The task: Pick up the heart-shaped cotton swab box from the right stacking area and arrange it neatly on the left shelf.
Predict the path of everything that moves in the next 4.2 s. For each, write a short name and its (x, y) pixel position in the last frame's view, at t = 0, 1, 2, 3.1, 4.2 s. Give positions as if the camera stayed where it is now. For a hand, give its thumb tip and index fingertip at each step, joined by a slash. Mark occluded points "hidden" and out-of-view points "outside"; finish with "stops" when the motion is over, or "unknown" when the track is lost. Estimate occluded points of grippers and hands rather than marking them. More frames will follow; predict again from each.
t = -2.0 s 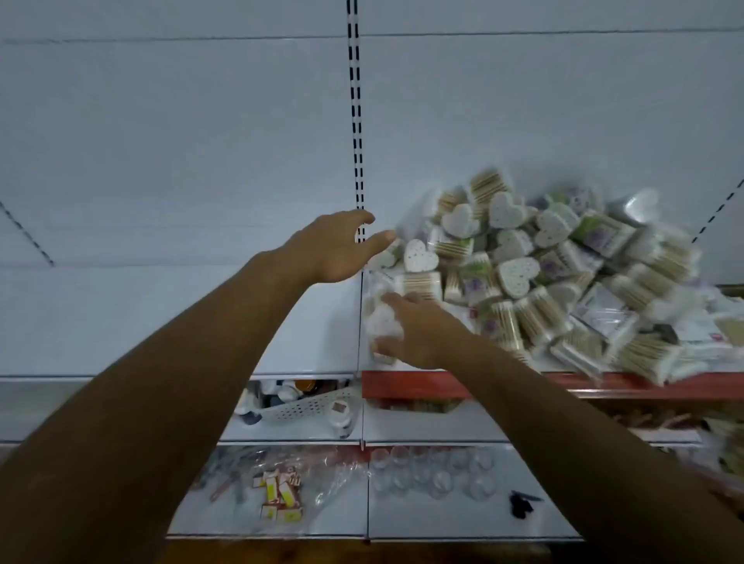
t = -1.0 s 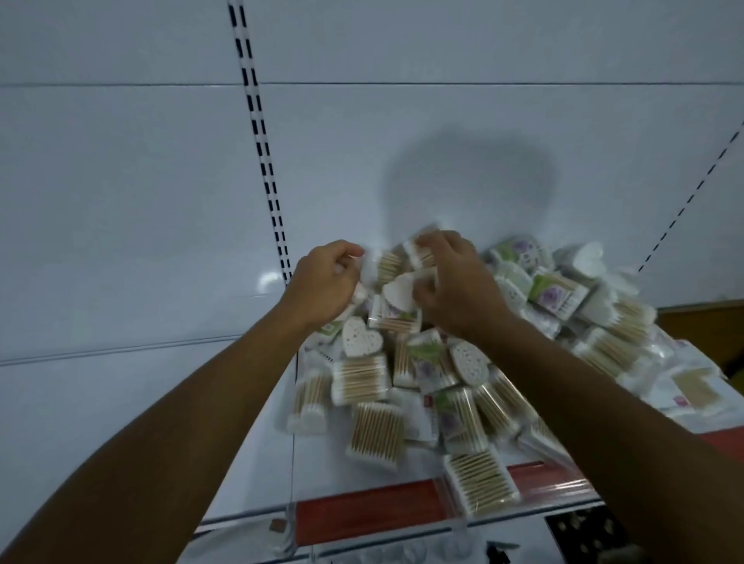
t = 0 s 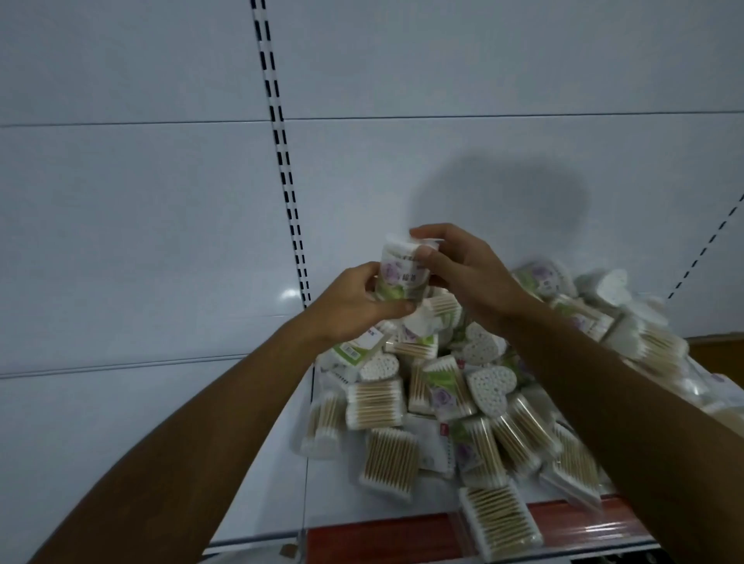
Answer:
heart-shaped cotton swab box: (360, 345) outside outside outside outside
heart-shaped cotton swab box: (403, 270) outside outside outside outside
left hand: (413, 303)/(406, 276) outside outside outside outside
right hand: (417, 248)/(411, 237) outside outside outside outside

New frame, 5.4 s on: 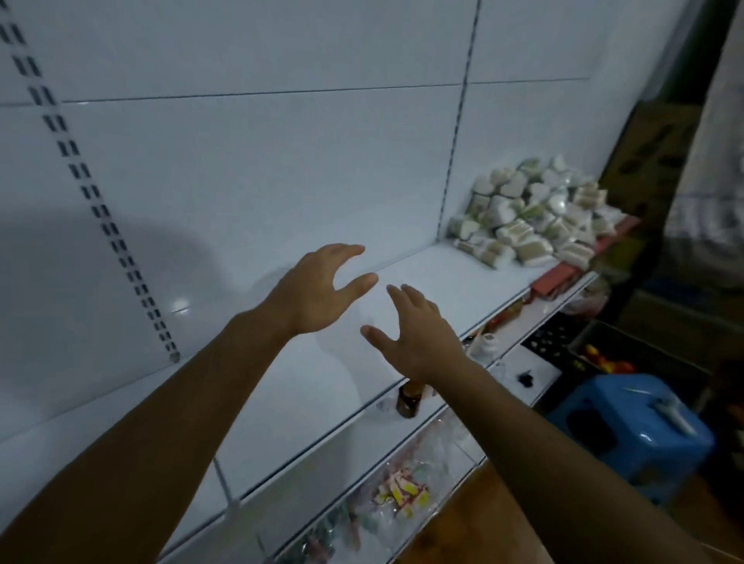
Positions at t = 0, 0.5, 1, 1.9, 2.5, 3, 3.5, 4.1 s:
heart-shaped cotton swab box: hidden (496, 253) (496, 253) (496, 227) (469, 221) (466, 204) (430, 189) (324, 244)
heart-shaped cotton swab box: hidden (519, 232) (519, 232) (519, 252) (506, 261) (494, 227) (455, 223) (373, 257)
left hand: (376, 272)/(363, 244) (498, 215)/(488, 202) (500, 224)/(498, 216) (508, 204)/(497, 201) (488, 220)/(471, 215) (484, 202)/(469, 200) (446, 180)/(429, 186) (338, 236)/(320, 245)
right hand: (362, 324)/(391, 280) (491, 261)/(509, 240) (525, 255)/(515, 233) (501, 218)/(499, 227) (512, 269)/(492, 248) (503, 201)/(489, 217) (463, 228)/(449, 213) (373, 264)/(362, 256)

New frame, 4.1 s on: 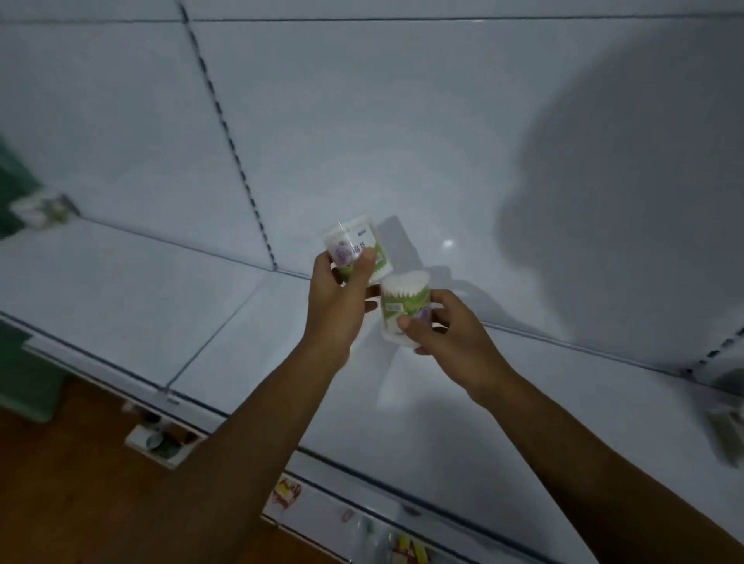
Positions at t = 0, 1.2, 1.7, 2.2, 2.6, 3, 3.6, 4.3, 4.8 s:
heart-shaped cotton swab box: (357, 250) outside outside outside outside outside outside outside outside
heart-shaped cotton swab box: (406, 306) (6, 246) outside outside (1, 225) outside stops
left hand: (369, 251)/(357, 249) outside outside outside outside outside outside outside outside/(17, 183)
right hand: (397, 314)/(410, 295) (6, 246)/(35, 237) outside/(7, 203) outside (2, 236)/outside outside outside outside/(24, 233) (10, 241)/(62, 223)

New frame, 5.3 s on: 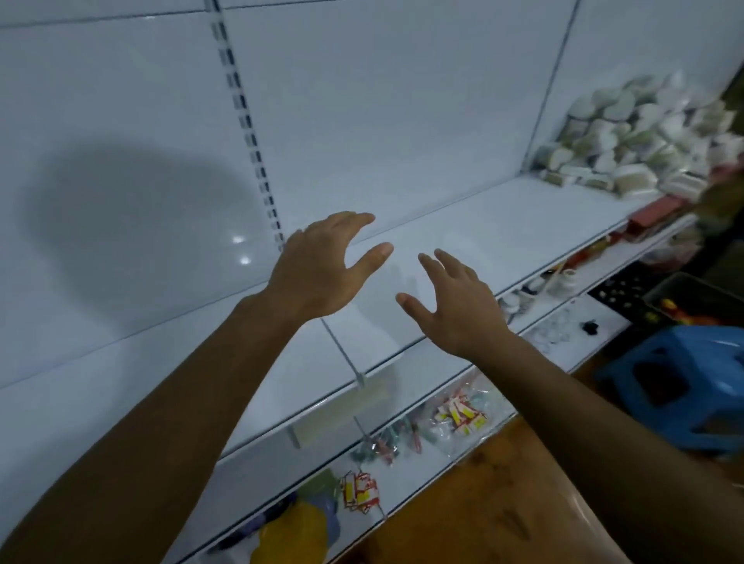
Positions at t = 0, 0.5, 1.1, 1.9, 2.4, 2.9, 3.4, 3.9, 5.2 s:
heart-shaped cotton swab box: hidden (587, 111) (587, 111) (587, 111) (595, 103) (615, 111) (615, 105) (595, 132) (541, 146)
heart-shaped cotton swab box: hidden (626, 108) (626, 108) (627, 102) (656, 87) (668, 93) (673, 60) (634, 72) (569, 120)
left hand: (390, 242)/(372, 217) (564, 175)/(548, 156) (613, 140)/(586, 138) (630, 109)/(601, 103) (625, 78)/(620, 71) (642, 89)/(645, 76) (652, 90)/(639, 62) (642, 84)/(617, 89) (562, 107)/(546, 116)
right hand: (400, 292)/(424, 250) (565, 221)/(589, 197) (621, 173)/(634, 153) (622, 122)/(621, 95) (635, 100)/(629, 85) (655, 104)/(650, 91) (673, 48)/(660, 57) (634, 75)/(623, 69) (565, 119)/(549, 117)

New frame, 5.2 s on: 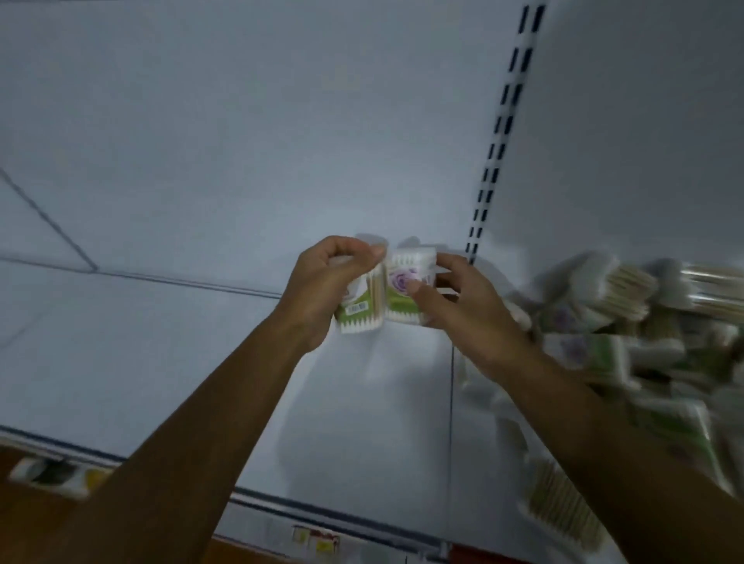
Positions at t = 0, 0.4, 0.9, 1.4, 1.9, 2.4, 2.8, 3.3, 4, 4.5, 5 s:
heart-shaped cotton swab box: (359, 298) (138, 310) outside outside outside outside outside outside stops
heart-shaped cotton swab box: (410, 284) (173, 332) outside outside outside outside outside outside outside outside outside
left hand: (389, 253)/(372, 255) (140, 296)/(129, 285) outside outside outside outside outside outside outside outside outside
right hand: (407, 278)/(416, 256) (200, 319)/(210, 301) outside outside outside outside outside outside outside outside outside

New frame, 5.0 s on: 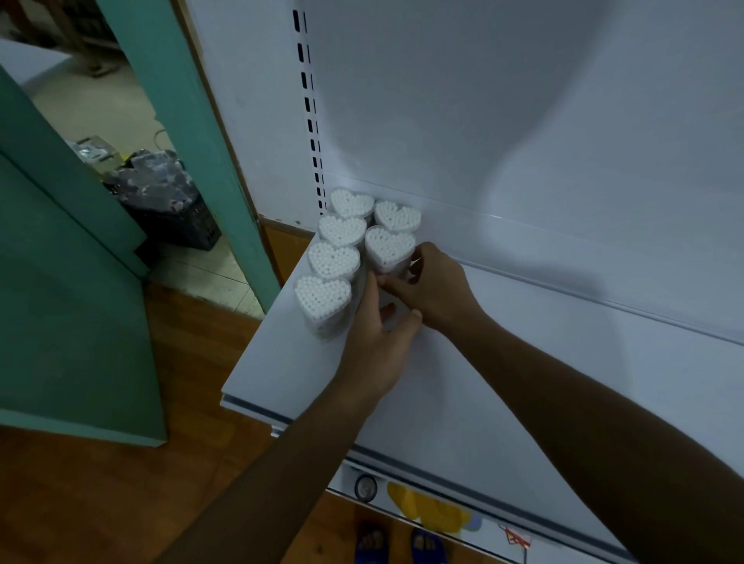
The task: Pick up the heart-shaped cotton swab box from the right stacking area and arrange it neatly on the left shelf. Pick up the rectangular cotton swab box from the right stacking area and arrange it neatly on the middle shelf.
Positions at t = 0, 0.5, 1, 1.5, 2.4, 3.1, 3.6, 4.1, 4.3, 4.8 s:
left hand: (415, 309)/(385, 260) (516, 349)/(492, 301) outside outside outside outside outside outside outside outside
right hand: (374, 280)/(406, 262) (535, 277)/(554, 248) outside outside outside unknown

